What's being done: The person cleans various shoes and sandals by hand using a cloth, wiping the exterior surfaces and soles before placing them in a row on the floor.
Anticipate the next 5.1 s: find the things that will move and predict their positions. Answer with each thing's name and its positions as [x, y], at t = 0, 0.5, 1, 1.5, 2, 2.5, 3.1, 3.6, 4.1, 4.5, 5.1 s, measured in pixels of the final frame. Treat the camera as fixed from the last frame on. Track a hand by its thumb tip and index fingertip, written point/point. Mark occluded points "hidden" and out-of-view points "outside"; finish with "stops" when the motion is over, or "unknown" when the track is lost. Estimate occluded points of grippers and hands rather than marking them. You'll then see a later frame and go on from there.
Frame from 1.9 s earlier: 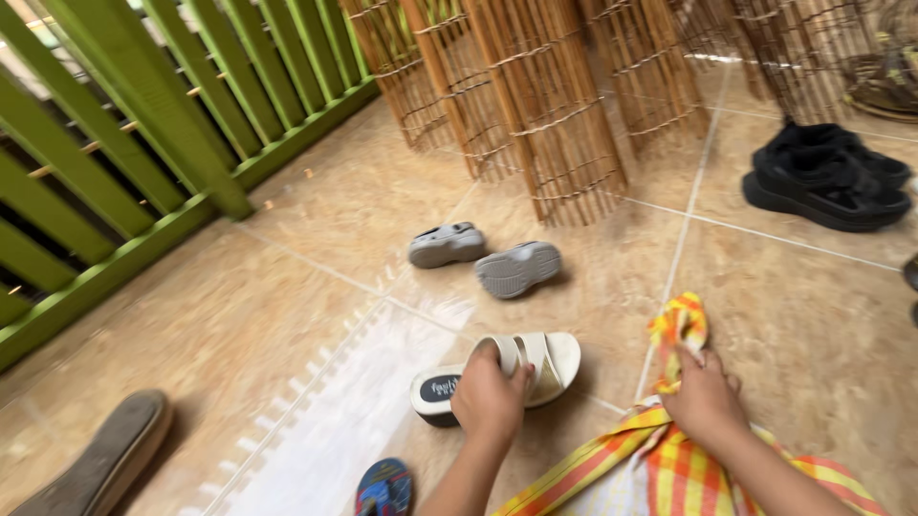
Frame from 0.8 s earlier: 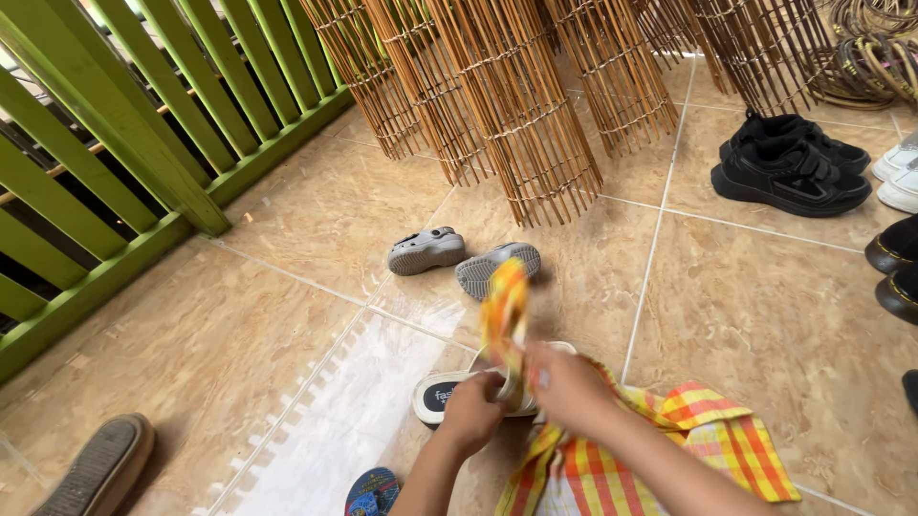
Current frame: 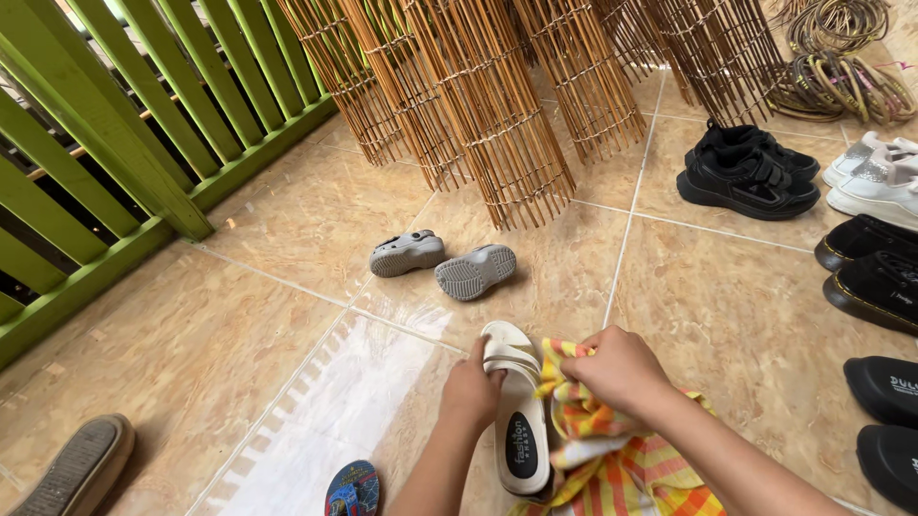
white wedge sandal: [518, 401] [498, 346] [513, 347] [529, 364] [505, 415] [469, 408] [472, 388] [472, 407] [471, 395] stops
yellow and orange plaid cloth: [610, 444] [635, 432] [629, 434] [658, 437] [663, 471] [624, 423] [616, 431] [613, 432] [626, 436] [627, 441] [618, 438]
left hand: [502, 373]/[484, 337] [512, 371]/[498, 336] [503, 375]/[504, 337] [515, 379]/[507, 339] [488, 375]/[506, 368] [481, 377]/[465, 348] [481, 377]/[470, 355] [484, 378]/[471, 351] [498, 423]/[471, 414] [506, 411]/[475, 405] [496, 399]/[474, 385]
right hand: [571, 371]/[582, 383] [531, 430]/[534, 396] [510, 407]/[511, 388] [549, 413]/[533, 384] [628, 439]/[596, 395] [513, 403]/[506, 363] [494, 446]/[499, 444] [535, 397]/[526, 400] [534, 475]/[524, 415] [538, 472]/[523, 418] [550, 449]/[515, 412]

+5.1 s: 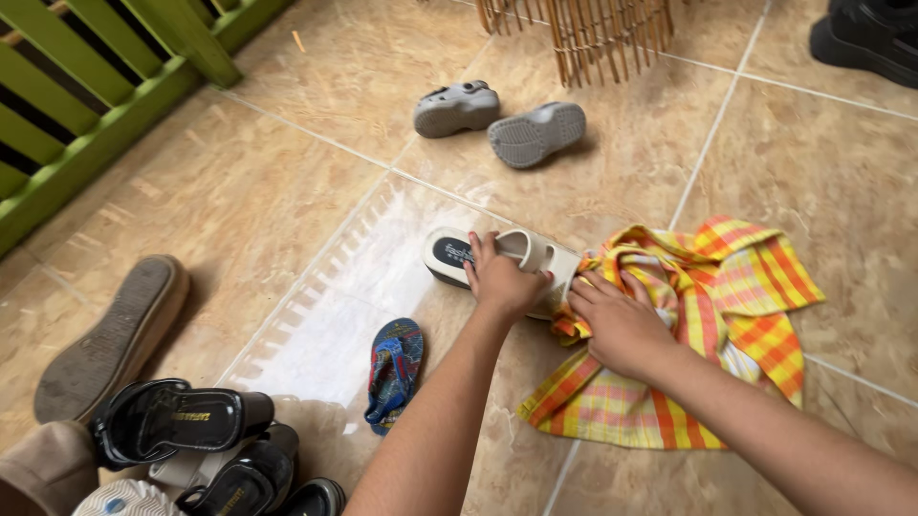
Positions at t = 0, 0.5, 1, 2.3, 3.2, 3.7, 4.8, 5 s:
white wedge sandal: [524, 265] [515, 265] [496, 289] [570, 253] [516, 278] [515, 280] [532, 277] [543, 259]
yellow and orange plaid cloth: [686, 330] [701, 321] [725, 327] [680, 315] [703, 308] [717, 292] [740, 311] [738, 312]
left hand: [551, 276]/[526, 261] [543, 264]/[520, 263] [571, 263]/[551, 247] [544, 289]/[537, 265] [486, 272]/[492, 237] [539, 282]/[504, 235] [577, 286]/[553, 279] [588, 275]/[567, 252]
right hand: [604, 332]/[569, 292] [621, 328]/[572, 296] [611, 270]/[581, 216] [607, 359]/[572, 322] [665, 227]/[676, 202] [585, 266]/[552, 228] [630, 266]/[609, 265] [638, 249]/[616, 239]

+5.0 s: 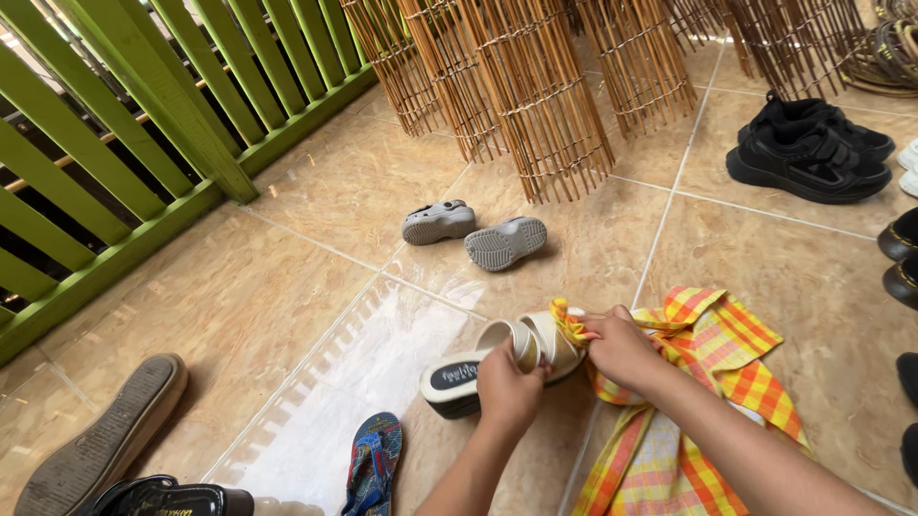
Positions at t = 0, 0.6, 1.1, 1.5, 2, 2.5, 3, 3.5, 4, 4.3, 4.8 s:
white wedge sandal: [509, 355] [515, 357] [514, 369] [524, 371] [536, 377] [530, 379] [531, 377] [519, 379] [514, 378] [508, 394] [493, 323]
yellow and orange plaid cloth: [688, 398] [678, 413] [688, 410] [693, 405] [692, 412] [685, 403] [690, 395] [701, 406] [712, 411] [715, 407] [671, 406]
left hand: [549, 369]/[530, 349] [548, 382]/[538, 355] [528, 395]/[529, 358] [518, 365]/[534, 358] [529, 369]/[530, 361] [520, 378]/[521, 370] [512, 379]/[514, 370] [503, 374]/[498, 367] [483, 368]/[472, 335] [486, 366]/[491, 364] [465, 303]/[467, 300]
right hand: [595, 343]/[577, 335] [580, 344]/[581, 334] [576, 364]/[579, 357] [576, 356]/[578, 342] [560, 364]/[565, 343] [578, 383]/[556, 343] [571, 361]/[578, 343] [617, 337]/[630, 316] [622, 318]/[623, 292] [563, 397]/[536, 379] [674, 312]/[670, 321]

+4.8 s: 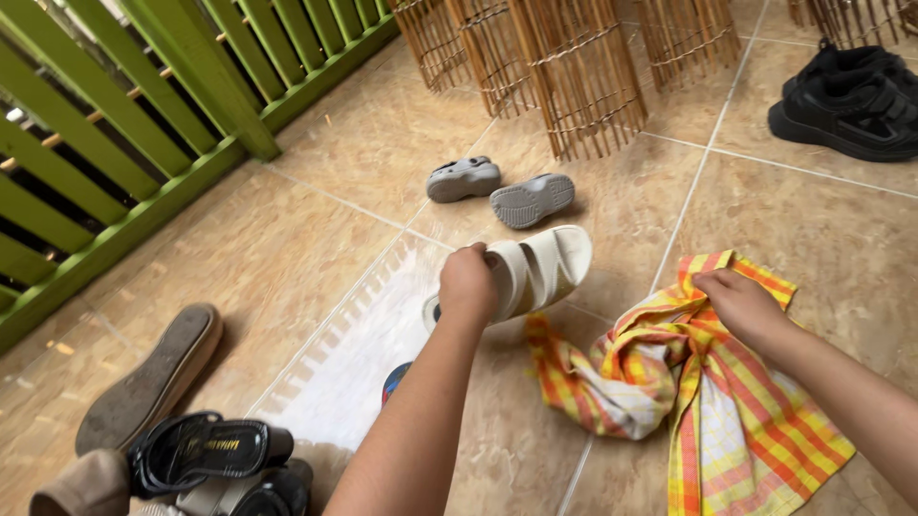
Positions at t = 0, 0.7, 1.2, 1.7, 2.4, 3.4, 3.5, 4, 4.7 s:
white wedge sandal: [514, 280] [667, 243] [797, 256] [830, 266] [837, 234] [850, 224] [850, 224] hidden hidden
black strappy heeled sandal: [209, 451] [209, 451] [209, 451] [209, 451] [209, 451] [209, 451] [209, 451] [209, 451] [167, 466]
left hand: [485, 260]/[487, 257] [623, 224]/[624, 218] [753, 231]/[754, 227] [805, 248]/[803, 247] [794, 254]/[787, 214] [693, 228]/[668, 176] [635, 220]/[603, 172] [242, 358]/[180, 334] outside
right hand: [700, 278]/[696, 287] [725, 329]/[735, 302] [850, 311]/[864, 297] [859, 314]/[898, 245] [854, 289]/[889, 263] [817, 266]/[844, 223] [764, 246]/[785, 202] [430, 243]/[435, 203] outside/[141, 444]

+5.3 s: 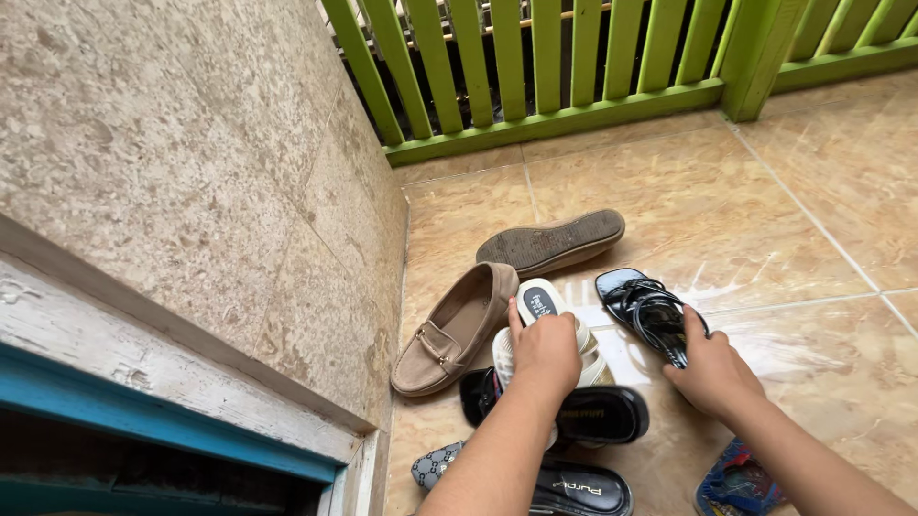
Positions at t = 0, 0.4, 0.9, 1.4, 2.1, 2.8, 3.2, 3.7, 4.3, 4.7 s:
white wedge sandal: [562, 337] [566, 332] [569, 327] [572, 340] [613, 315] [691, 312] [772, 328] outside outside outside
black strappy heeled sandal: [574, 411] [574, 411] [618, 390] [726, 341] [739, 324] [761, 337] [743, 335] [725, 334] stops
left hand: [560, 348]/[568, 341] [571, 344]/[574, 330] [576, 341]/[577, 324] [582, 328]/[568, 313] [606, 293]/[597, 270] [688, 292]/[682, 271] [771, 305]/[765, 285] outside outside outside
right hand: [665, 370]/[688, 304] [625, 315]/[647, 295] [621, 361]/[620, 359] [796, 302]/[778, 307] [801, 354]/[793, 346] [802, 358]/[799, 354] [802, 379]/[789, 360] outside outside outside

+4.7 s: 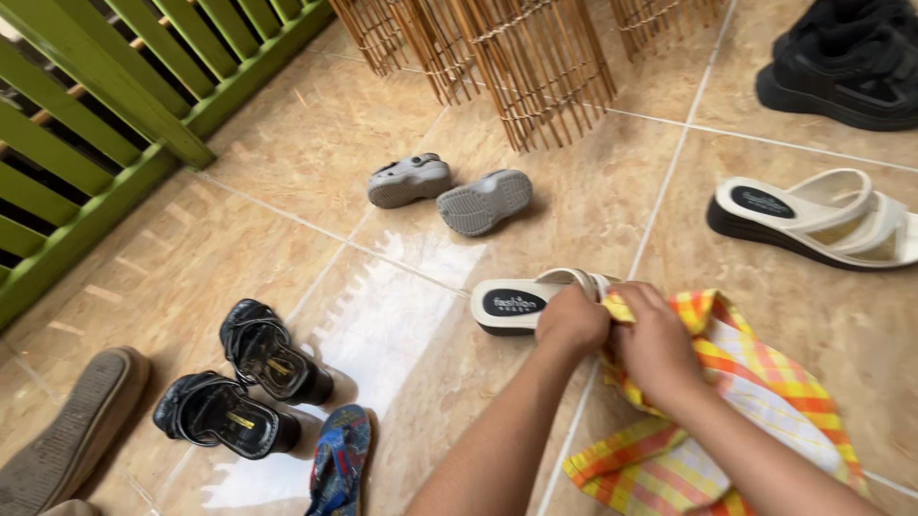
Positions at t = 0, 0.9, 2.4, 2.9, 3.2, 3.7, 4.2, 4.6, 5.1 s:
yellow and orange plaid cloth: [717, 409] [717, 457] [657, 446] [780, 492] [777, 467] [725, 461] [736, 460] [732, 469] [750, 455]
white wedge sandal: [556, 301] [568, 301] [604, 290] [608, 330] [622, 365] [574, 359] [594, 360] [595, 365] [613, 356]
left hand: [603, 308]/[587, 307] [600, 288]/[586, 276] [587, 328]/[577, 304] [568, 312]/[569, 308] [617, 340]/[629, 327] [622, 352]/[602, 320] [597, 358]/[607, 326] [598, 368]/[611, 330] [614, 342]/[602, 313]
right hand: [620, 325]/[612, 294] [697, 372]/[683, 355] [595, 341]/[587, 317] [768, 428]/[739, 401] [752, 343]/[750, 333] [638, 357]/[626, 337] [641, 390]/[631, 381] [639, 385]/[627, 364] [774, 349]/[769, 337]

